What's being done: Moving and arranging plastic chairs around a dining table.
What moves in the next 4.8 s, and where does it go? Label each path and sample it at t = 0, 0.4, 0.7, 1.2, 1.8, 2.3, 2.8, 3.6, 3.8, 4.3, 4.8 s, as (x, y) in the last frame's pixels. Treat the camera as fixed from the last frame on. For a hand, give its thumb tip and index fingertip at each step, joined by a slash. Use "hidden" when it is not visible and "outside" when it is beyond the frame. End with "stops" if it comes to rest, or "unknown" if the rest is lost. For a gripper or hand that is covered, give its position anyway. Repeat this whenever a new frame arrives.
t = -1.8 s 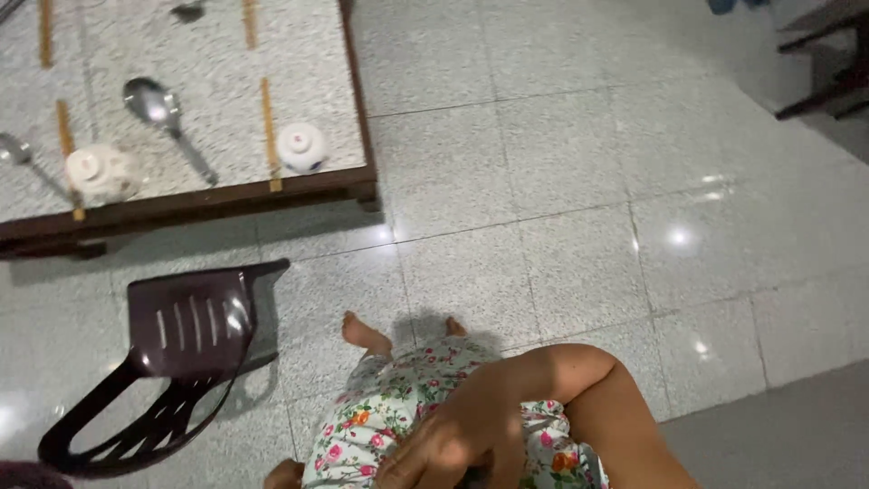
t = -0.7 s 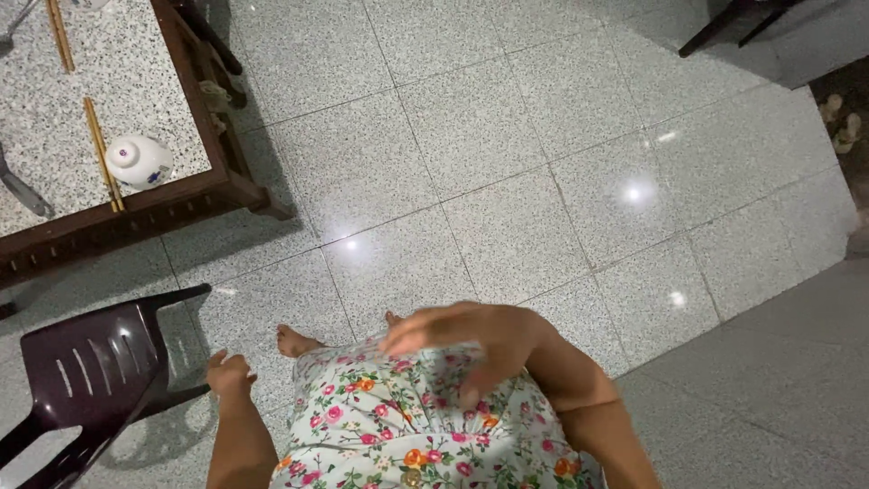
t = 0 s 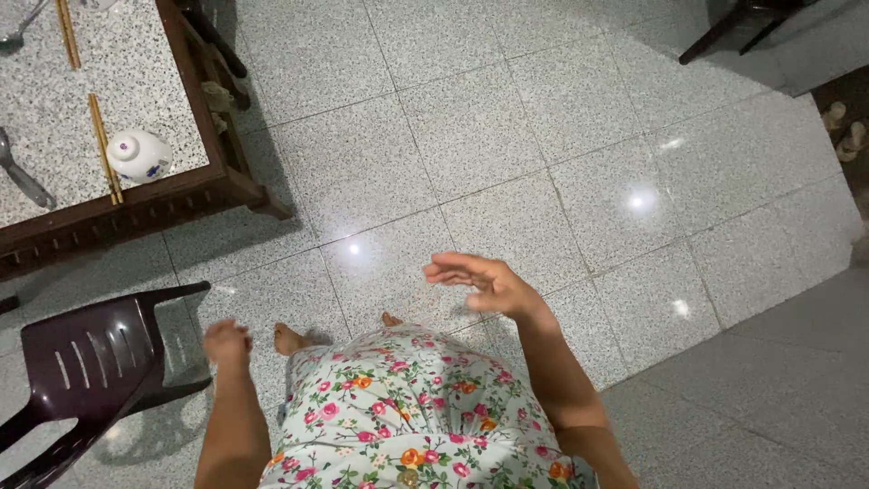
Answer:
left hand: (229, 319)/(233, 313) (321, 217)/(325, 202) (355, 190)/(360, 177) (330, 176)/(334, 163) (366, 159)/(372, 149) (432, 121)/(440, 109) (506, 111)/(513, 98) (582, 52)/(590, 39) (592, 36)/(600, 23) outside outside
right hand: (465, 302)/(435, 257) (495, 209)/(486, 200) (492, 205)/(486, 199) (472, 199)/(468, 194) (503, 199)/(501, 195) (564, 166)/(559, 162) (648, 157)/(640, 155) (737, 111)/(725, 112) (758, 86)/(744, 91) (784, 44)/(772, 48) (818, 17)/(803, 28)

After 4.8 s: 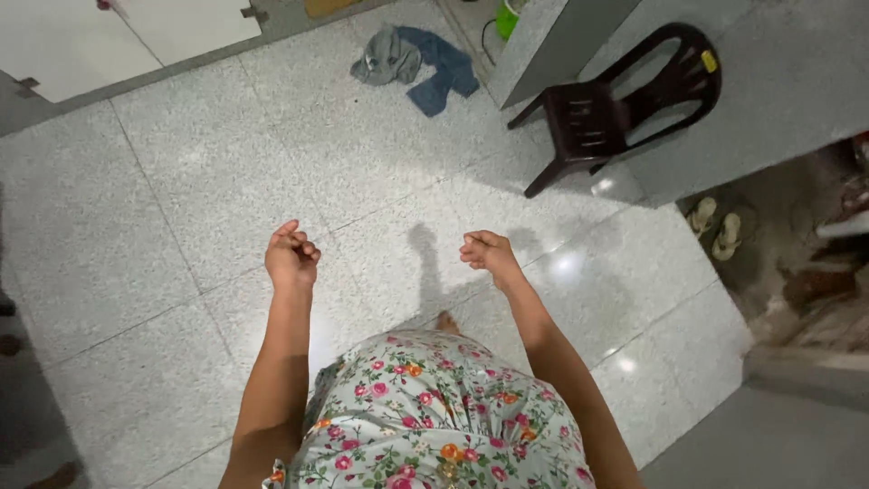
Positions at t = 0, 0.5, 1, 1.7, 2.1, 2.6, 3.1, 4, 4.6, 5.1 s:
dark maroon plastic chair with yellow sticker: (607, 118) (607, 118) (607, 118) (607, 118) (607, 118) (607, 118) (607, 118) (653, 154) (635, 136) (581, 131)
left hand: (296, 240)/(292, 223) (361, 193)/(361, 178) (417, 129)/(418, 114) (448, 71)/(447, 60) (488, 54)/(489, 47) (529, 72)/(522, 61) (522, 94)/(518, 87) (501, 153)/(495, 145) (479, 186)/(480, 184) (443, 212)/(440, 209)
right hand: (466, 237)/(464, 238) (510, 203)/(505, 208) (560, 131)/(554, 138) (587, 68)/(581, 75) (626, 47)/(617, 56) (692, 59)/(693, 56) (762, 109)/(771, 107) (743, 155)/(748, 162) (708, 131)/(711, 135) (639, 86)/(639, 76)

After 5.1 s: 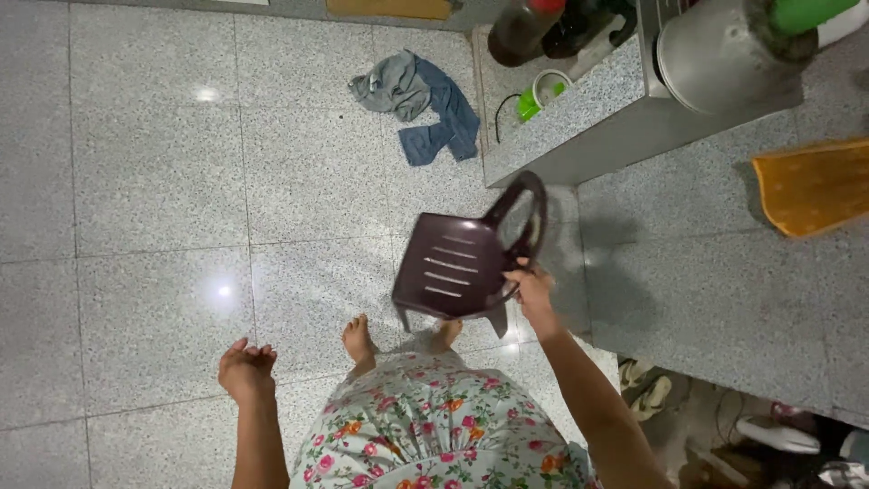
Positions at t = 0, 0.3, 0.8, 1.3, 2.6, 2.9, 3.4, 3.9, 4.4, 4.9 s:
dark maroon plastic chair with yellow sticker: (478, 265) (418, 248) (368, 248) (362, 243) (332, 217) (329, 213) (329, 212) (319, 206) (320, 213) (322, 213)
left hand: (240, 346)/(242, 339) (282, 288)/(281, 278) (327, 255)/(309, 207) (324, 253)/(326, 235) (308, 250)/(299, 226) (309, 251)/(298, 226) (311, 257)/(299, 234) (309, 257)/(295, 235) (308, 255)/(295, 240) (311, 257)/(296, 242)
right hand: (509, 274)/(516, 260) (456, 267)/(457, 245) (407, 262)/(397, 231) (390, 246)/(381, 229) (349, 192)/(332, 184) (344, 194)/(330, 186) (345, 194)/(328, 189) (336, 189)/(320, 177) (327, 195)/(316, 183) (323, 197)/(314, 185)

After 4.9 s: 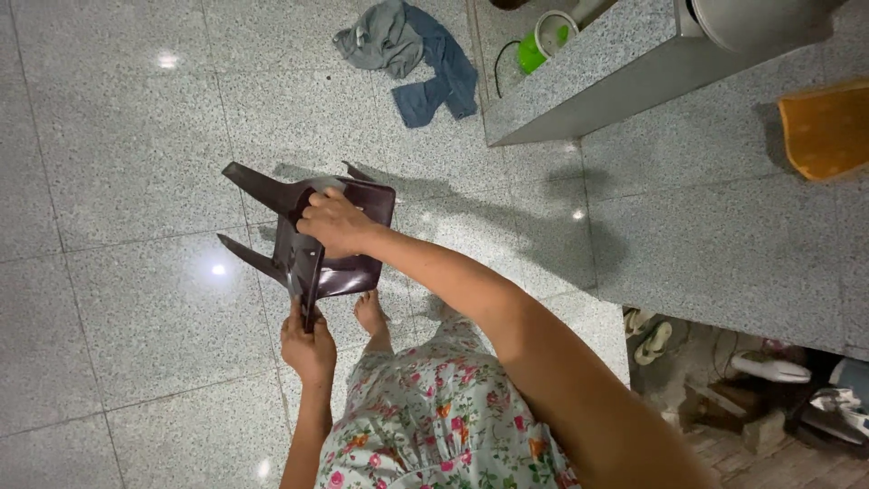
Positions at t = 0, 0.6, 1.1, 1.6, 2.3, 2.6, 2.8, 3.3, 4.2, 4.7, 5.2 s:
left hand: (315, 310)/(298, 295) (314, 313)/(297, 299) (314, 317)/(294, 301) (315, 319)/(291, 305) (316, 323)/(291, 310) (314, 324)/(291, 308) (315, 325)/(292, 309) stops
right hand: (320, 244)/(309, 233) (324, 242)/(305, 235) (318, 245)/(302, 241) (317, 249)/(299, 246) (318, 252)/(299, 248) (315, 251)/(297, 249) (311, 254)/(296, 251) (311, 255)/(294, 252) (309, 256)/(295, 254) (306, 260)/(293, 256) (311, 263)/(298, 259)

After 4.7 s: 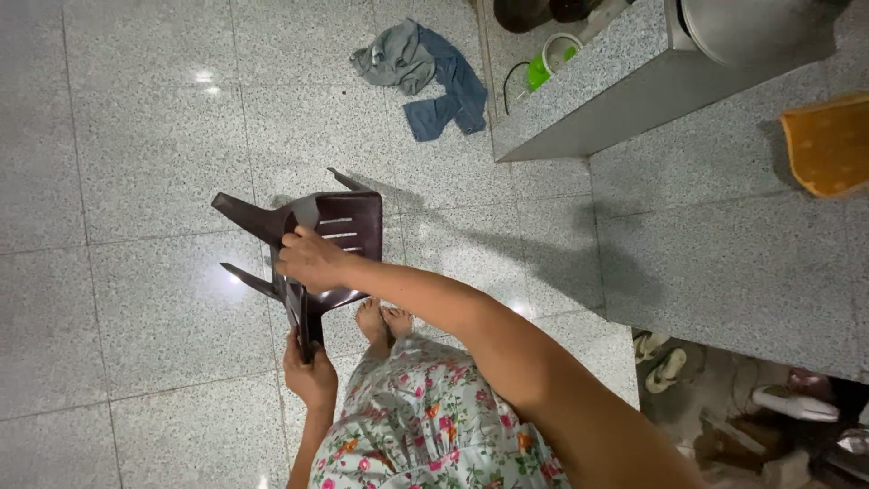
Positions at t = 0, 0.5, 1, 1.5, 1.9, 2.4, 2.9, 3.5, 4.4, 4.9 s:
dark maroon plastic chair with yellow sticker: (319, 262) (318, 262) (323, 264) (320, 268) (321, 260) (316, 252) (306, 242) (311, 275) (281, 407) outside
left hand: (315, 345)/(292, 330) (313, 347)/(293, 328) (315, 352)/(293, 333) (324, 361)/(299, 338) (326, 363)/(300, 340) (325, 356)/(299, 335) (326, 361)/(298, 327) (325, 368)/(291, 348) (284, 478)/(253, 458) outside
right hand: (304, 278)/(290, 273) (308, 281)/(295, 276) (308, 285)/(296, 279) (305, 298)/(295, 292) (303, 305)/(293, 300) (295, 309)/(288, 304) (288, 307)/(282, 302) (295, 326)/(285, 325) (287, 370)/(264, 366) (182, 436)/(148, 443)

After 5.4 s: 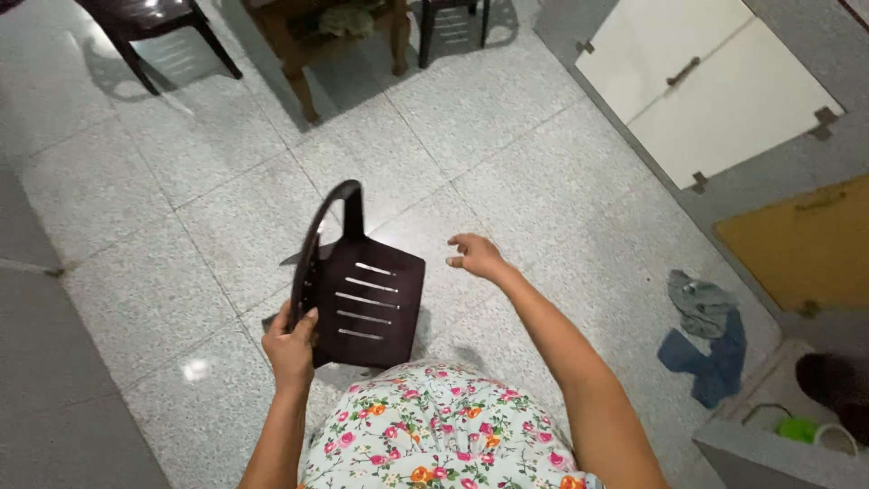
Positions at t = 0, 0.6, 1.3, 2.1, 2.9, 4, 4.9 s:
dark maroon plastic chair with yellow sticker: (342, 296) (222, 210) (240, 153) (183, 101) (120, 72) (117, 50) (120, 46)
left hand: (314, 311)/(306, 299) (183, 221)/(159, 200) (145, 148)/(125, 127) (57, 120)/(47, 107) outside (24, 77)/(15, 80) (109, 74)/(98, 69)
right hand: (447, 264)/(449, 243) (394, 255)/(400, 245) (346, 174)/(356, 182) (308, 100)/(301, 108) (235, 39)/(235, 51) (216, 23)/(227, 41) (280, 88)/(294, 103)

